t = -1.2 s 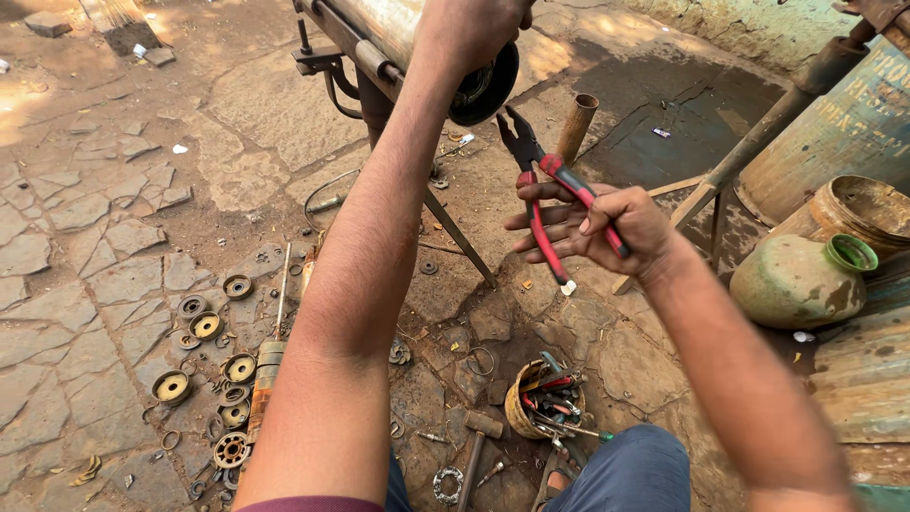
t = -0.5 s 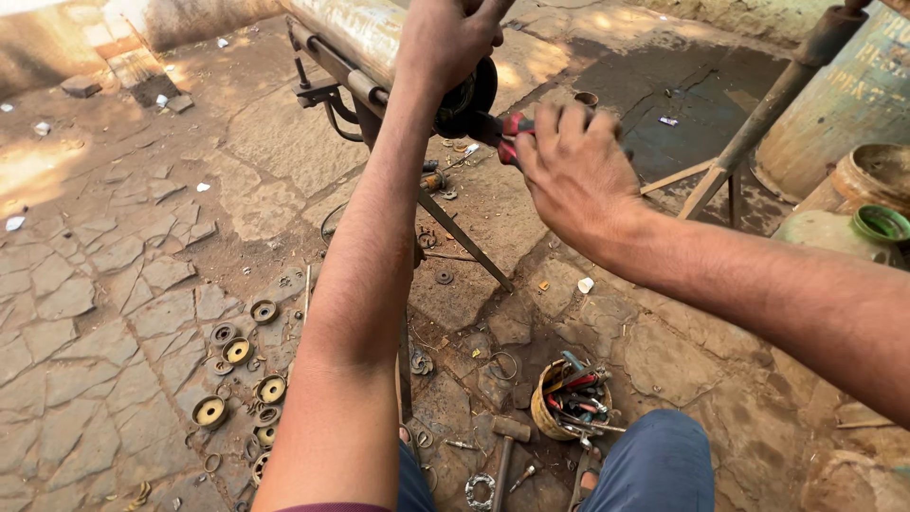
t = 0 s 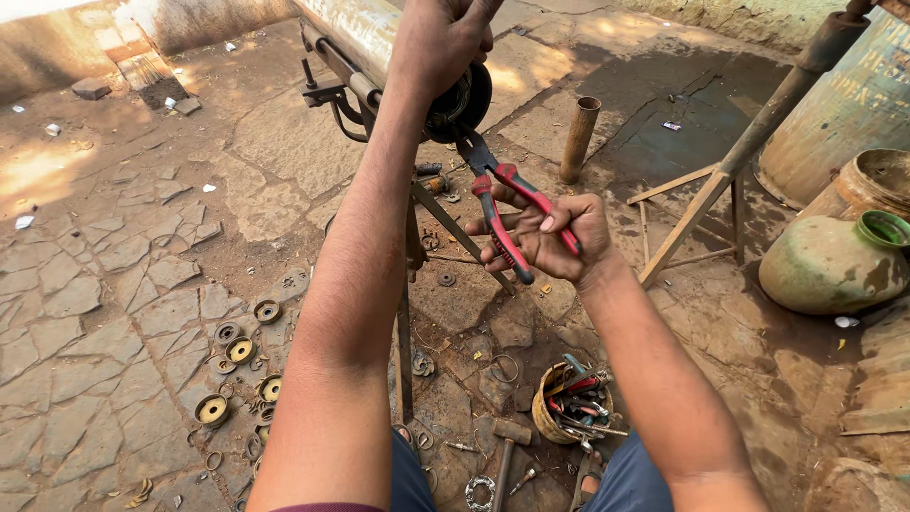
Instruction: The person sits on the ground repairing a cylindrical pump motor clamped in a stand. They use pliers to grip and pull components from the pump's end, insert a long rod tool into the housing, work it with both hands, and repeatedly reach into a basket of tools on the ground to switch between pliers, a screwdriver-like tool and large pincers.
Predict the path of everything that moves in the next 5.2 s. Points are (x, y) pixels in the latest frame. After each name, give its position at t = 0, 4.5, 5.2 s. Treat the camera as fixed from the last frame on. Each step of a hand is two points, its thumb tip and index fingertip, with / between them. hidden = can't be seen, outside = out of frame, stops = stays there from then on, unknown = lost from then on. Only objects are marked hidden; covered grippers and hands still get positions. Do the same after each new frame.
red-handled pliers: (503, 199) (511, 445) (520, 467)
right hand: (562, 222)/(490, 193) (507, 465)/(513, 475) (516, 474)/(526, 465)

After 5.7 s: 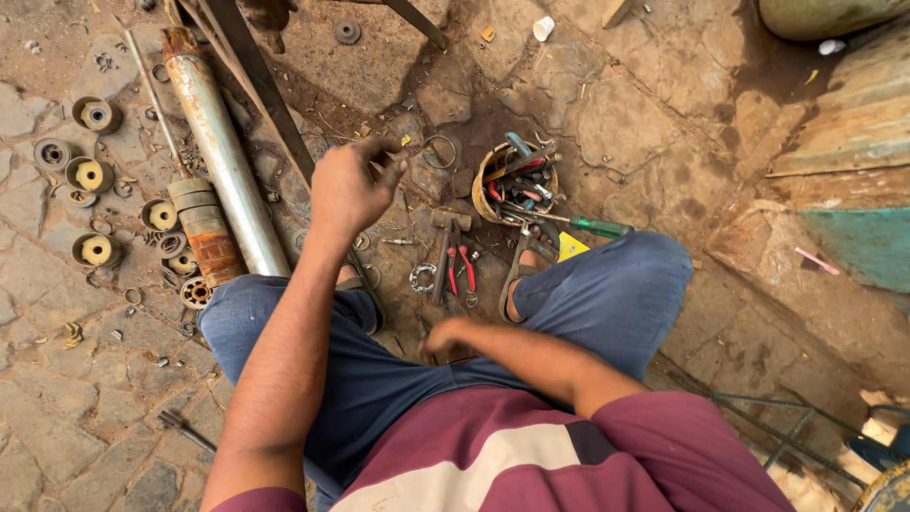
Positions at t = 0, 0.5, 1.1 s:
left hand: (403, 164)/(396, 149) (396, 167)/(390, 155) (401, 139)/(397, 123)
right hand: (421, 347)/(429, 335) (406, 384)/(420, 378) (522, 192)/(546, 194)

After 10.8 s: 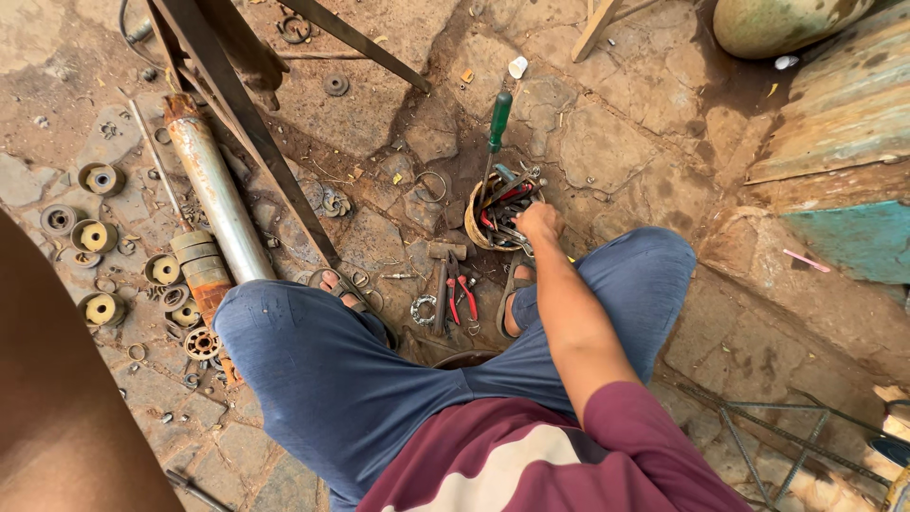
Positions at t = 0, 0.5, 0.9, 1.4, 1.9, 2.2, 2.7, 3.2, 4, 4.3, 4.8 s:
large black metal snips: (518, 238) (518, 236) (521, 235) (391, 156) outside outside outside outside outside outside outside
right hand: (511, 217)/(532, 214) (540, 198)/(545, 200) (550, 197)/(556, 215) (505, 234)/(492, 246) (383, 89)/(423, 166) (357, 41)/(415, 139) outside (328, 36)/(337, 52) (331, 47)/(304, 51) (274, 45)/(284, 56) (259, 31)/(266, 38)

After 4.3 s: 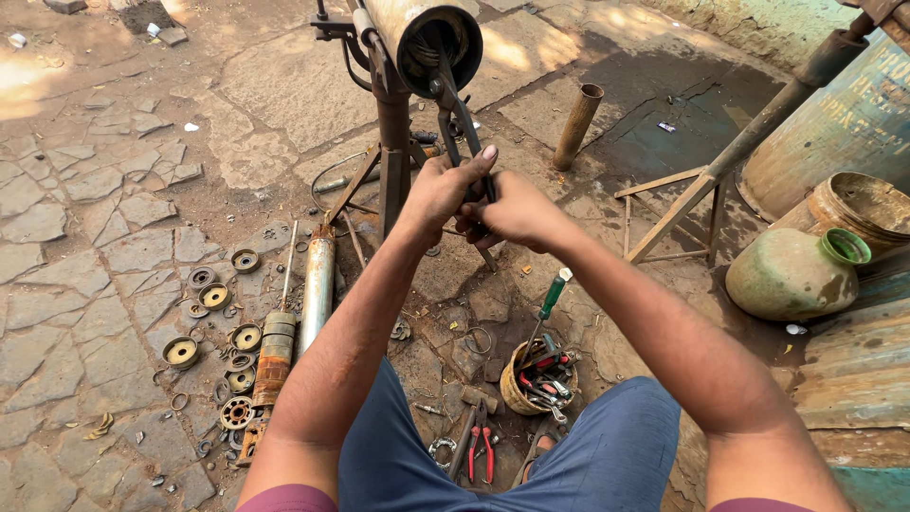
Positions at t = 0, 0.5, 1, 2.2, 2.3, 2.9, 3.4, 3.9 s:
large black metal snips: (455, 117) (449, 113) (448, 120) (507, 220) (523, 252) (523, 307) (513, 310) (516, 313)
left hand: (490, 148)/(476, 182) (488, 144)/(460, 186) (469, 159)/(454, 174) (439, 144)/(427, 140) (424, 102)/(401, 58) (416, 57)/outside (406, 59)/(414, 27) (442, 79)/(400, 75)
right hand: (465, 205)/(464, 211) (464, 197)/(463, 201) (460, 195)/(457, 202) (492, 298)/(524, 302) (506, 318)/(532, 324) (507, 351)/(527, 350) (502, 356)/(519, 354) (502, 353)/(519, 350)

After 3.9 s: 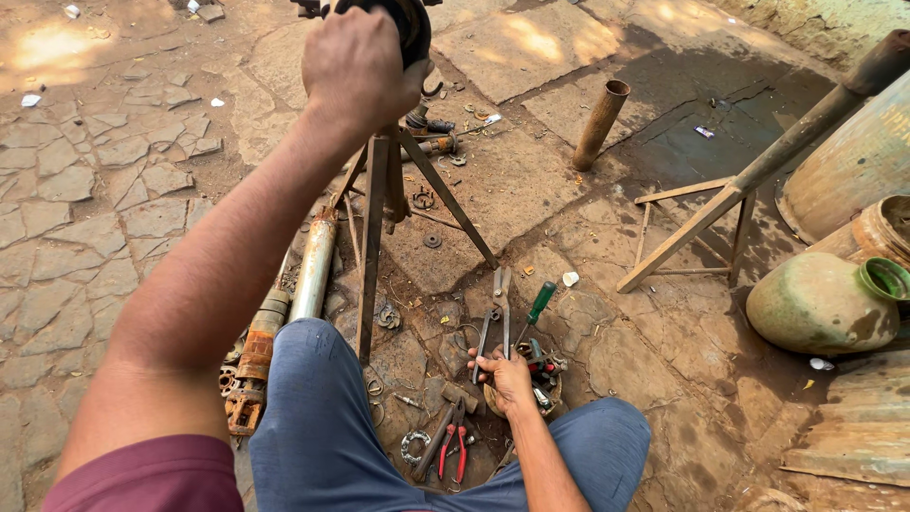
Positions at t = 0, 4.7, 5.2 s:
large black metal snips: (496, 316) (463, 103) (449, 104)
right hand: (477, 355)/(495, 354) (515, 174)/(475, 140) (484, 190)/(446, 150)

